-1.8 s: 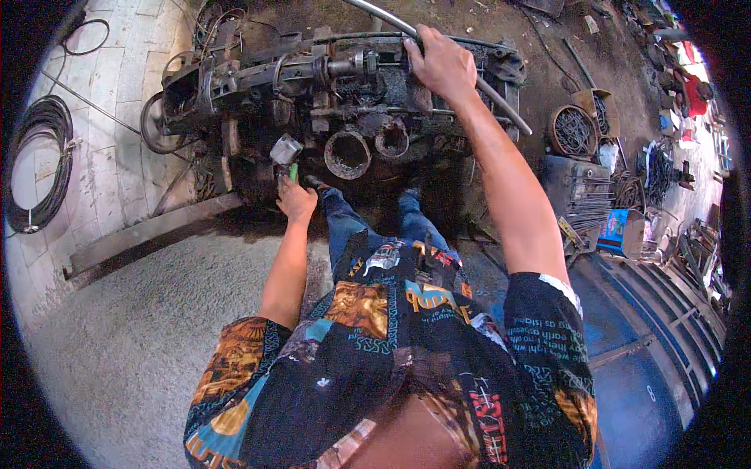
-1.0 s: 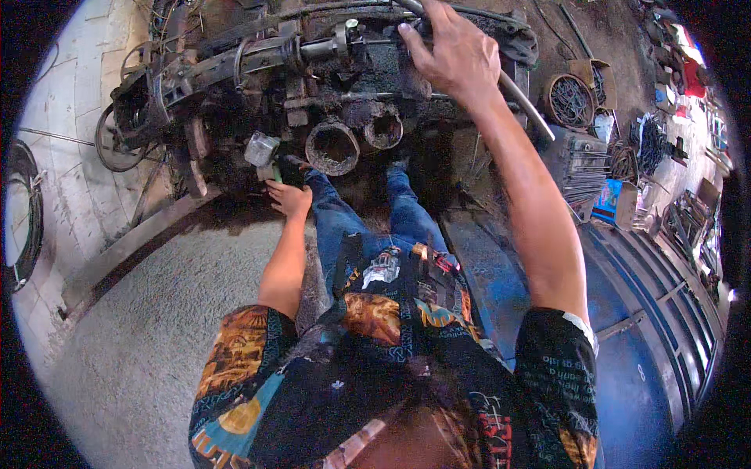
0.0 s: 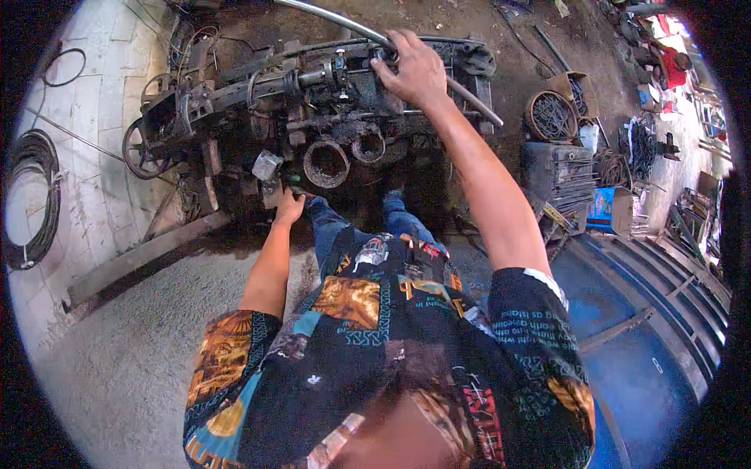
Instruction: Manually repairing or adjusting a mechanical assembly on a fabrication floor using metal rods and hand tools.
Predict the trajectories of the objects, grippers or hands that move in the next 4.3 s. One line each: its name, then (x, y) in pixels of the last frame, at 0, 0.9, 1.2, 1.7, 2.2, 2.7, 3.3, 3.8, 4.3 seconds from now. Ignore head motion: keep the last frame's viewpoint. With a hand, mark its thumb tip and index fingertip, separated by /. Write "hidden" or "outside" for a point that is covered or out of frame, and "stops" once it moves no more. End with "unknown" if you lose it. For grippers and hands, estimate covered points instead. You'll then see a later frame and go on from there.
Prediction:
long silver lever pipe: (401, 52) (400, 33) stops
thin metal rod: (446, 138) (449, 131) (449, 149) (433, 194) (270, 158) (212, 144) (218, 134) (210, 117) (200, 111)
left hand: (302, 195)/(285, 183) (278, 226)/(271, 223) (265, 217)/(260, 215) (240, 199)/(238, 195) (223, 213)/(222, 208) (198, 212)/(198, 207) (204, 220)/(204, 215) (144, 180)/(144, 177) (139, 127)/(135, 119)
right hand: (377, 62)/(393, 35) (442, 140)/(453, 133) (447, 171)/(449, 164) (416, 208)/(416, 208) (248, 166)/(252, 164) (191, 132)/(197, 121) (196, 123)/(206, 113) (197, 129)/(203, 120) (179, 120)/(188, 114)

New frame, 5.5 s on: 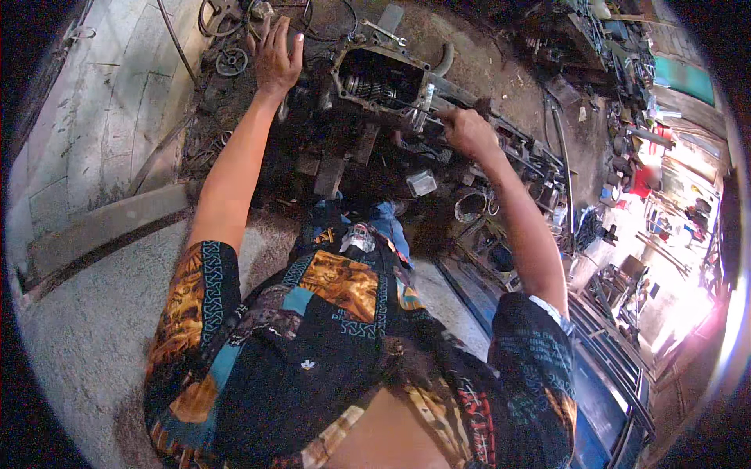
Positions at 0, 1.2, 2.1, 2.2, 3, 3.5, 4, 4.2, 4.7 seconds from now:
thin metal rod: (462, 128) (470, 109) (462, 119) (462, 118) (471, 102) (471, 104) (467, 124) (465, 140) (504, 210)
left hand: (300, 36)/(289, 16) (290, 79)/(266, 58) (287, 58)/(275, 43) (282, 66)/(268, 49) (295, 36)/(283, 29) (290, 46)/(278, 34) (287, 44)/(273, 31) (291, 44)/(268, 27) (405, 108)/(394, 78)
right hand: (454, 123)/(442, 113) (455, 106)/(454, 103) (457, 126)/(453, 117) (459, 123)/(455, 115) (453, 104)/(451, 101) (452, 107)/(453, 104) (449, 117)/(452, 110) (464, 156)/(466, 150) (495, 232)/(494, 229)

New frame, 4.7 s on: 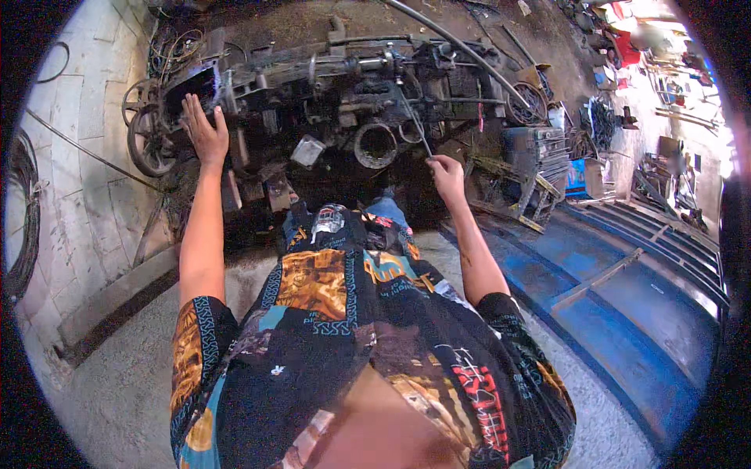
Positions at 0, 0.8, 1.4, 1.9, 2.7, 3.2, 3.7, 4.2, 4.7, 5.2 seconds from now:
long silver lever pipe: (466, 49) (466, 49) (466, 49) (457, 43) (458, 42) (443, 40) stops
thin metal rod: (419, 129) (467, 106) hidden hidden (476, 133) stops
small green-handled tool: hidden hidden hidden (320, 167) (306, 182) (318, 166) hidden hidden hidden hidden
left hand: (218, 106)/(194, 93) (310, 152)/(293, 128) (312, 175)/(289, 165) (309, 178)/(326, 176) (284, 213)/(287, 189) (307, 167)/(292, 164) (312, 149)/(284, 150) (314, 154)/(288, 153) (308, 146)/(283, 145) (306, 143)/(281, 143)
right hand: (429, 161)/(429, 158) (462, 115)/(464, 108) (442, 128)/(442, 123) (429, 34)/(436, 28) (439, 25)/(440, 31) (427, 26)/(431, 16) (425, 35)/(427, 21) stops

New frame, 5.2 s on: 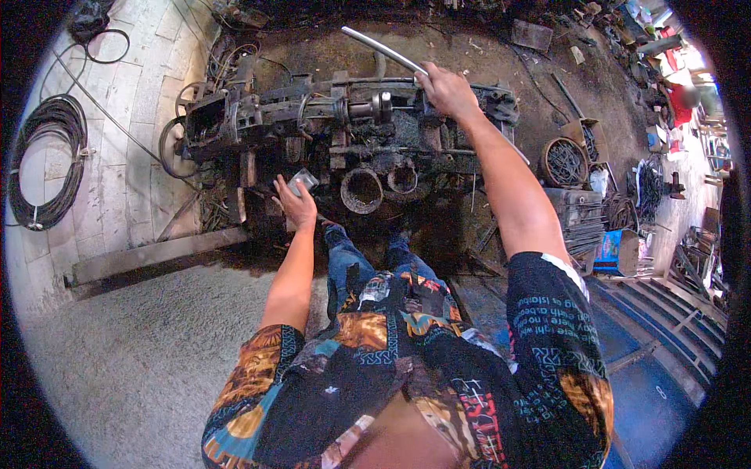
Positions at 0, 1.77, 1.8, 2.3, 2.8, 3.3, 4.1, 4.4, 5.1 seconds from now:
right hand: (418, 75)/(426, 65) (423, 74)/(431, 68) (423, 74)/(432, 68) (424, 74)/(434, 69) (425, 73)/(435, 72) (426, 74)/(435, 65) (428, 74)/(437, 68) (430, 74)/(437, 67) (431, 73)/(442, 72)

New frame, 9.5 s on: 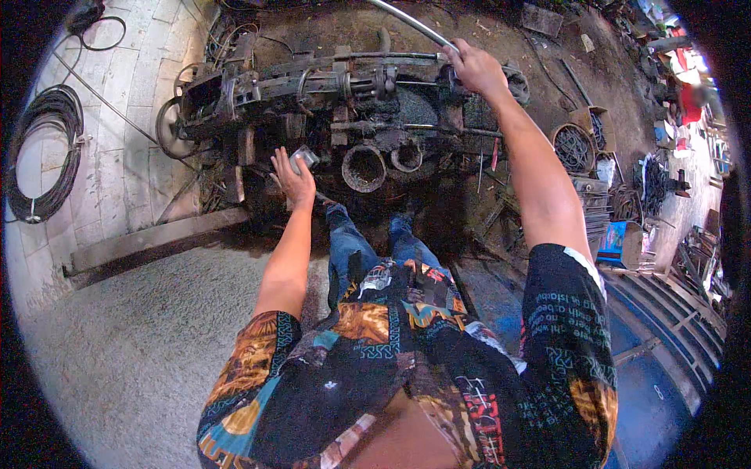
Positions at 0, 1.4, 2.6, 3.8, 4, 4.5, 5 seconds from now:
long silver lever pipe: (471, 61) (474, 61) (476, 61) (482, 64) (484, 66) (492, 71) (489, 72)
left hand: (297, 156)/(282, 148) (298, 156)/(282, 148) (298, 156)/(282, 148) (300, 160)/(283, 152) (315, 176)/(292, 172) (335, 194)/(301, 197) (336, 186)/(326, 192)
right hand: (447, 49)/(458, 46) (451, 51)/(460, 46) (454, 51)/(462, 45) stops

